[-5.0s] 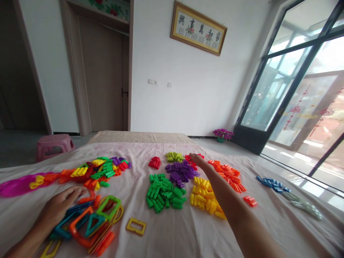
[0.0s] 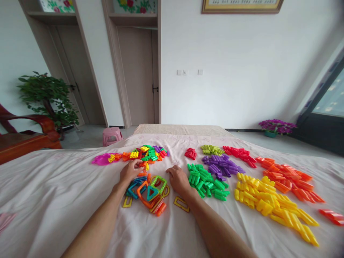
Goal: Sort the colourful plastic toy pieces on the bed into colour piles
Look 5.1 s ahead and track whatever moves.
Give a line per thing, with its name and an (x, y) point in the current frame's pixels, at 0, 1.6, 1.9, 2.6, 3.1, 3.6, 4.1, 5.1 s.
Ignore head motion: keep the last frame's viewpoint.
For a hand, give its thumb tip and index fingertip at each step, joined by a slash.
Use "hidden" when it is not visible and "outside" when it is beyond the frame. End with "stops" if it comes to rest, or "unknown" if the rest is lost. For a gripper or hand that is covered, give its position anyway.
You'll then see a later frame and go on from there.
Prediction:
orange ridged block: hidden hidden hidden (153, 182) (169, 161) (218, 158) (257, 162) hidden
right hand: (172, 174)/(166, 172) (159, 176)/(154, 173) (152, 180)/(144, 176) (152, 183)/(153, 180) (170, 164)/(169, 162) (218, 160)/(218, 158) (254, 164)/(252, 164) (148, 178)/(149, 172)

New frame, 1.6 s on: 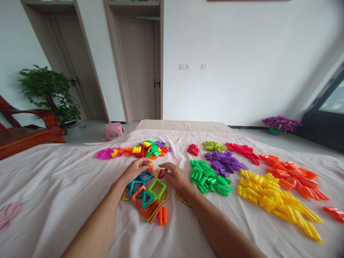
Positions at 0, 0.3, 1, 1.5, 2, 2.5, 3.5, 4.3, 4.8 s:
orange ridged block: hidden hidden (156, 177) (172, 157) (222, 154) (262, 159) hidden hidden hidden
orange ridged block: (149, 164) (149, 162) (148, 163) (147, 164) (148, 164) (148, 164) (150, 166) (256, 166) hidden
right hand: (162, 171)/(158, 168) (155, 175)/(147, 171) (155, 178)/(156, 175) (173, 159)/(172, 157) (222, 156)/(222, 154) (259, 160)/(257, 161) (151, 173)/(152, 167) (259, 168)/(257, 167) (232, 172)/(225, 168)

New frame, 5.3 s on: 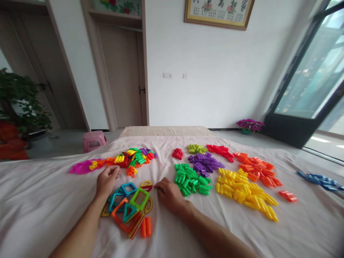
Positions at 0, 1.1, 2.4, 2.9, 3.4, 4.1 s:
yellow ridged block: (119, 159) (129, 162) hidden hidden hidden hidden
yellow tube block: (94, 165) (94, 165) (94, 165) hidden hidden (121, 165)
left hand: (119, 167)/(119, 167) (128, 167)/(127, 166) (114, 166)/(115, 167) (102, 163)/(99, 157) unknown

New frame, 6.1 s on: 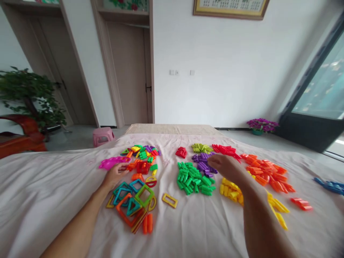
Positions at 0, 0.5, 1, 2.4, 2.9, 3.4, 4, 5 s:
small orange block: (128, 168) (128, 167) (129, 163) (247, 160) hidden hidden hidden hidden
orange ridged block: (138, 177) (138, 177) (138, 177) (138, 177) (138, 177) (137, 176) (180, 161) hidden
right hand: (211, 163)/(212, 168) (169, 184)/(167, 188) (166, 182)/(162, 184) (253, 163)/(249, 160) (215, 155)/(211, 151) (142, 177)/(138, 176) (182, 161)/(180, 162) (163, 172)/(157, 167)

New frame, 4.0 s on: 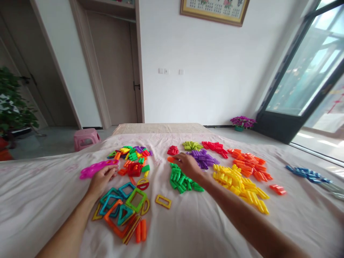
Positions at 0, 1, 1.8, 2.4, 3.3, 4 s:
green ridged block: (146, 168) (146, 168) (182, 161) hidden hidden hidden
small yellow peg block: (146, 174) (146, 174) (146, 174) (147, 172) (218, 167) hidden
right hand: (174, 160)/(172, 161) (155, 172)/(148, 168) (184, 158)/(184, 162) (148, 174)/(143, 171) (226, 167)/(224, 171) (144, 167)/(137, 164)

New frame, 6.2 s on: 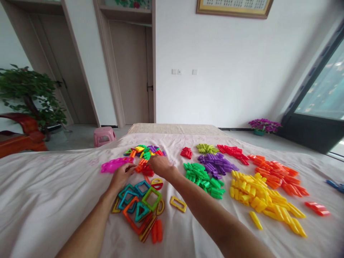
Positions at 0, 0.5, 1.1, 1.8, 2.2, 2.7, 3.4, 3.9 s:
orange ridged block: hidden (158, 163) (206, 165) (246, 164) hidden hidden hidden hidden
orange ridged block: hidden (160, 167) (160, 167) (160, 167) (160, 167) (158, 166) (229, 161) (241, 158)
right hand: (152, 165)/(148, 167) (161, 161)/(158, 163) (208, 161)/(207, 166) (251, 163)/(246, 162) (226, 162)/(221, 158) (159, 169)/(159, 165) (231, 166)/(226, 156) (239, 159)/(236, 156)

